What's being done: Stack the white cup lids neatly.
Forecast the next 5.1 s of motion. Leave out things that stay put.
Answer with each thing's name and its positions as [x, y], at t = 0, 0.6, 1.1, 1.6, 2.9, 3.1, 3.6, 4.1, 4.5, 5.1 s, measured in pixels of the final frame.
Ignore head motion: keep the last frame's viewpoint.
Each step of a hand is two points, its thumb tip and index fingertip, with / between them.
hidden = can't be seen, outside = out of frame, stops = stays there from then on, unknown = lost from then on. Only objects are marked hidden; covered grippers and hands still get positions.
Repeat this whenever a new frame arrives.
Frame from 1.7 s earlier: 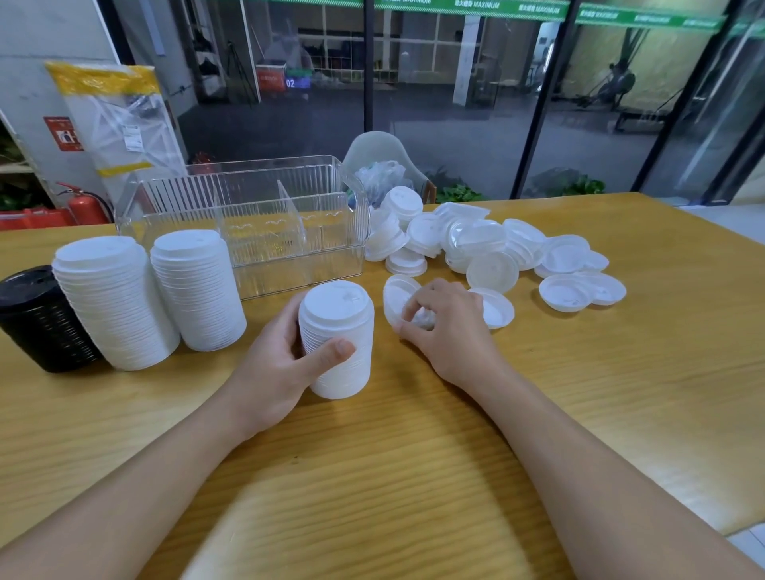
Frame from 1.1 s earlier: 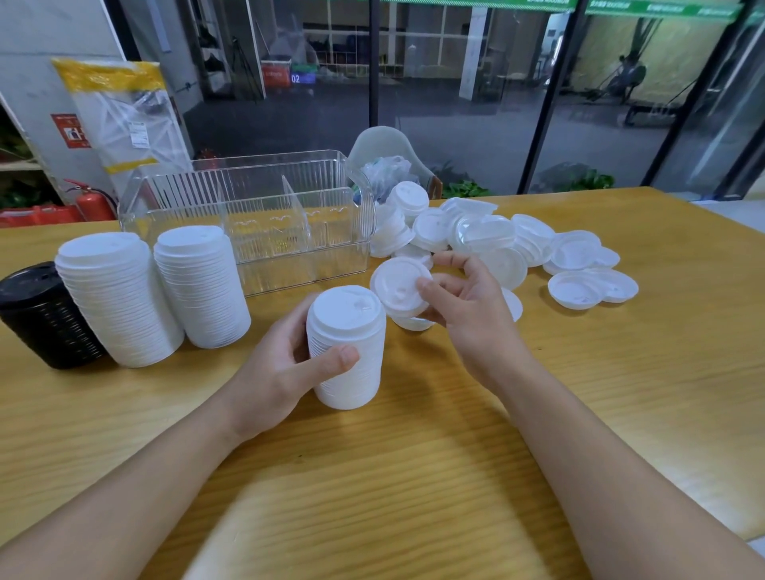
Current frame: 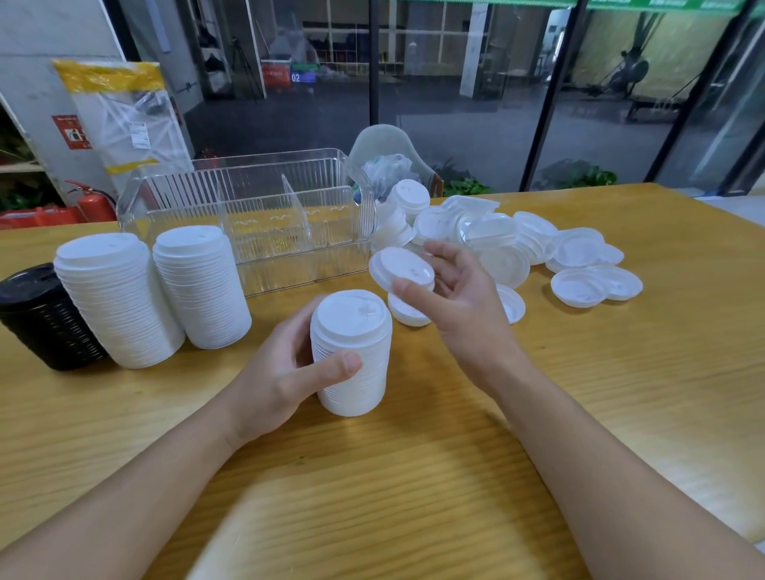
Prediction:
tall stack of white cup lids: [353, 353] [352, 355] [346, 345] [346, 347] [350, 349] [350, 346] [337, 339] stops
white cup lid: [402, 270] [354, 312] [345, 304] [346, 306] hidden hidden hidden hidden hidden hidden
white cup lid: [409, 311] [409, 311] [411, 302] [408, 307] [344, 294] [337, 302] [333, 297] [331, 302] [325, 299] [324, 298]
white cup lid: hidden hidden hidden hidden hidden [406, 316] [406, 316] [400, 314] [407, 294] [395, 281]
left hand: [359, 356]/[369, 306] [362, 354]/[368, 306] [360, 348]/[351, 285] [348, 324]/[350, 287] [354, 328]/[358, 294] [357, 330]/[358, 297] [339, 333]/[348, 295] [346, 309]/[345, 280] [331, 304]/[339, 277] [337, 311]/[337, 274]
right hand: [398, 289]/[422, 249] [375, 330]/[351, 288] [425, 335]/[418, 311] [401, 325]/[418, 323] [377, 301]/[365, 285] [366, 309]/[354, 288] [411, 304]/[415, 275] [382, 334]/[392, 295] [430, 283]/[425, 247] [401, 292]/[399, 267]

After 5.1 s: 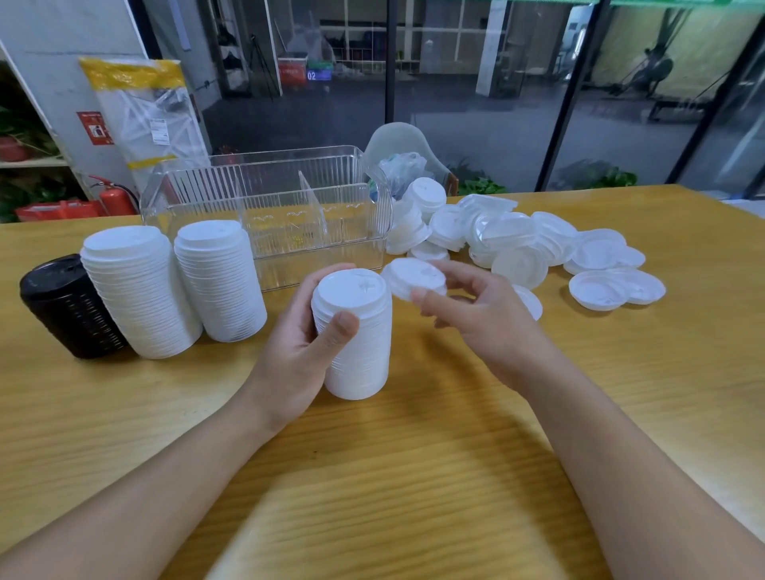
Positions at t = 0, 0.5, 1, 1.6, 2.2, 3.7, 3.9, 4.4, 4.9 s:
tall stack of white cup lids: [355, 335] [374, 332] [372, 331] [372, 334] [371, 334] [376, 338] [377, 336] [256, 355] [56, 346]
white cup lid: [414, 279] [369, 285] [371, 286] [370, 295] [370, 296] hidden hidden hidden hidden
white cup lid: [528, 303] [528, 303] [528, 303] [461, 302] [443, 302] [372, 292] [375, 292] [219, 314] outside
left hand: [356, 307]/[354, 271] [389, 316]/[373, 280] [385, 317]/[372, 279] [377, 324]/[373, 283] [374, 323]/[372, 285] [380, 328]/[374, 285] [403, 359]/[376, 285] [249, 416]/[218, 364] [6, 413]/outside
right hand: [418, 290]/[416, 265] [378, 293]/[376, 273] [412, 277]/[408, 265] [443, 320]/[464, 294] [464, 281]/[458, 282] [377, 311]/[377, 278] [397, 326]/[401, 276] [234, 395]/[259, 360] [10, 414]/[65, 369]

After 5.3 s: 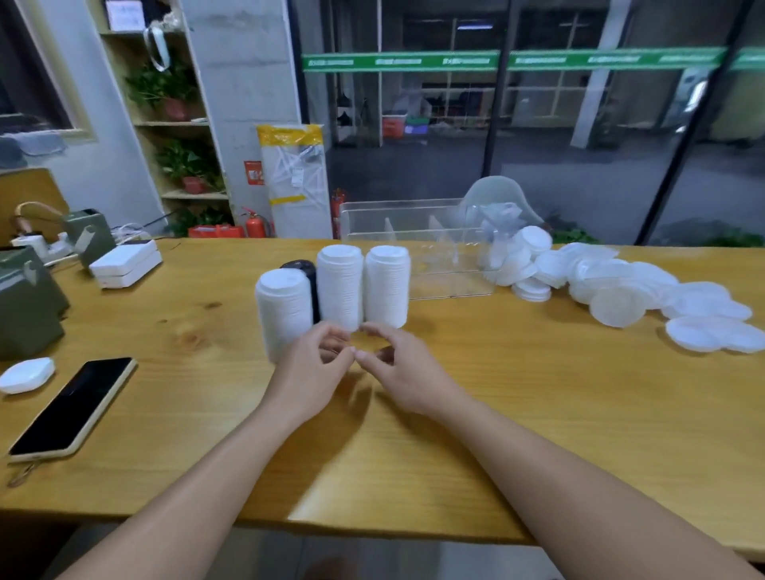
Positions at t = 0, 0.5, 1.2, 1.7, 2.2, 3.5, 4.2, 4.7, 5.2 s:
short stack of white cup lids: hidden hidden hidden hidden hidden [574, 317] [555, 321] [565, 323] [541, 312]
white cup lid: hidden hidden hidden hidden hidden hidden hidden [537, 318] [517, 316]
white cup lid: hidden hidden hidden [687, 290] [654, 291] stops
left hand: [352, 350]/[352, 344] [611, 326]/[606, 312] [712, 251]/[635, 254] [682, 289]/[616, 280] [643, 321]/[603, 307] [554, 280]/[547, 291] [543, 289]/[552, 291] [515, 292]/[537, 279] [544, 352]/[550, 280]
right hand: [355, 352]/[363, 322] [615, 341]/[627, 311] [706, 300]/[723, 280] [695, 316]/[693, 294] [665, 366]/[669, 329] [625, 347]/[647, 340] [558, 320]/[575, 275] [549, 335]/[566, 292] [518, 310]/[555, 264]

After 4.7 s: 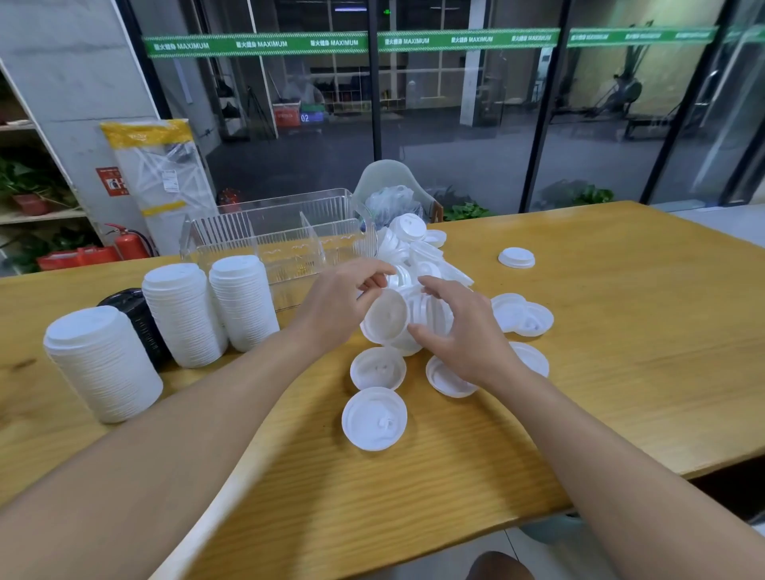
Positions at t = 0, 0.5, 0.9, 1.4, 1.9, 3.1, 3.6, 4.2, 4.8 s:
short stack of white cup lids: [418, 313] [383, 311] [313, 358] [307, 388] [310, 393] [310, 393] [306, 390] stops
white cup lid: [378, 370] [378, 370] [378, 370] [391, 372] [373, 344] [312, 357] [312, 384] stops
white cup lid: [374, 419] [374, 419] [374, 419] [374, 419] [374, 419] [374, 419] [396, 431] [378, 376] [350, 357]
white cup lid: [385, 316] [352, 320] [319, 324] stops
left hand: [372, 288]/[391, 271] [399, 350]/[394, 273] [340, 386]/[328, 322] [337, 416]/[329, 355] [330, 370]/[335, 332] [318, 380]/[309, 331] [320, 405]/[322, 357] [326, 398]/[326, 341] [307, 355]/[309, 342]
right hand: [410, 327]/[422, 279] [364, 312]/[401, 254] [386, 324]/[386, 304] [409, 375]/[377, 369] [375, 352]/[372, 350] [354, 343]/[350, 330] [358, 402]/[358, 394] [367, 353]/[367, 358] [359, 318]/[347, 336]

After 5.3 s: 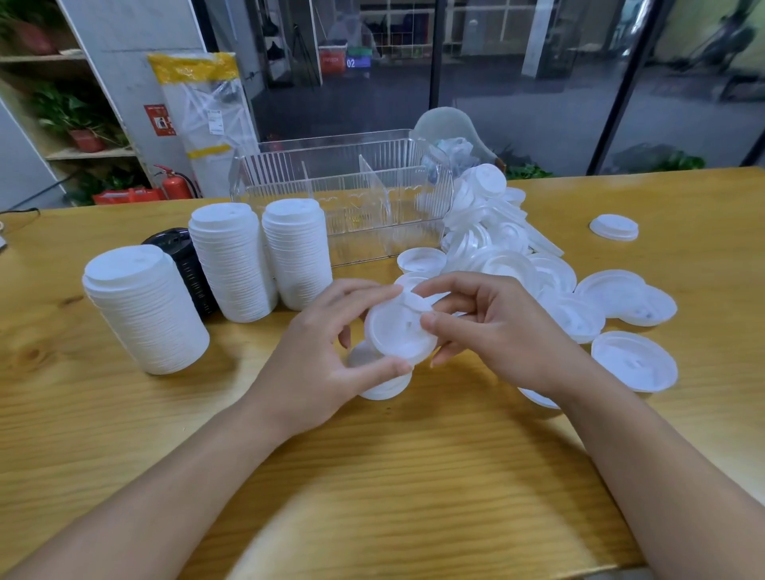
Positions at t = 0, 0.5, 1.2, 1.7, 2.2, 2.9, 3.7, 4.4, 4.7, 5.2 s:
short stack of white cup lids: [381, 378] [381, 378] [382, 373] [397, 379] stops
white cup lid: [402, 329] [376, 339] [380, 362] [397, 369] [398, 370] [398, 370] [398, 370] hidden hidden hidden
white cup lid: [411, 283] [411, 283] [411, 283] [423, 305] [414, 302] [426, 289] [417, 295] [401, 352] [398, 365] [401, 367]
left hand: [404, 365]/[398, 293] [376, 362]/[379, 308] [385, 386]/[389, 334] [401, 398]/[403, 345] [391, 337]/[396, 321] [400, 303]/[411, 271] [426, 337]/[413, 266] [395, 380]/[416, 326] [396, 391]/[415, 340] [398, 398]/[416, 344]
right hand: [431, 319]/[421, 301] [436, 314]/[434, 311] [431, 325]/[426, 310] [435, 331]/[425, 324] [431, 320]/[431, 319] [430, 319]/[422, 304] [451, 290]/[447, 276] [437, 325]/[435, 312] [433, 344]/[430, 328] [437, 333]/[437, 334]

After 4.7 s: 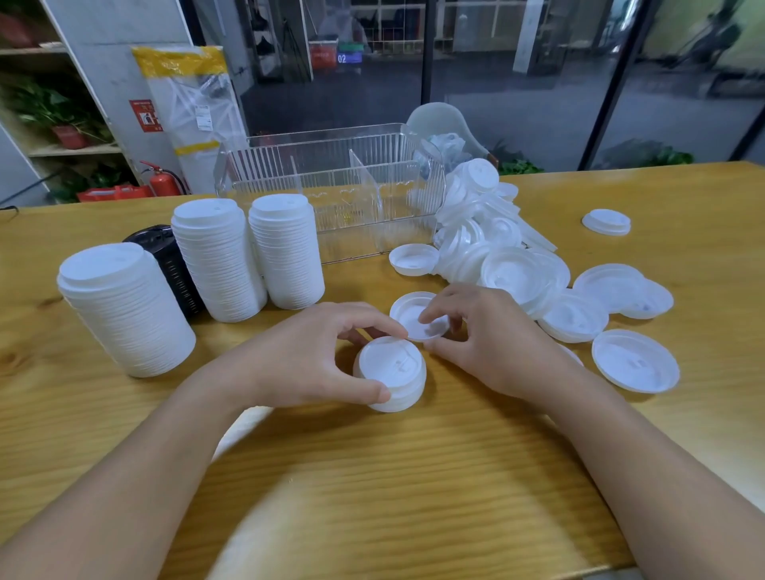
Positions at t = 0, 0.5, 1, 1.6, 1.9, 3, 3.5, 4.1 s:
short stack of white cup lids: [391, 379] [393, 380] [401, 368] [401, 368] [396, 358] [404, 356] [407, 354] [410, 363]
white cup lid: [418, 316] [419, 312] [417, 288] [403, 322] [396, 342] [406, 344] [408, 343] [411, 352]
few nested white cup lids: hidden hidden hidden hidden [519, 266] [499, 275] [480, 285] [445, 282]
left hand: [388, 391]/[407, 338] [391, 398]/[408, 342] [409, 334]/[395, 255] [410, 364]/[418, 293] [412, 384]/[399, 322] [421, 382]/[410, 325] [422, 380]/[415, 324] [427, 392]/[419, 335]
right hand: [427, 343]/[423, 325] [430, 330]/[430, 332] [452, 283]/[440, 288] [435, 297]/[417, 302] [443, 282]/[436, 285] [462, 281]/[461, 278] [463, 304]/[477, 280] [449, 300]/[449, 316]

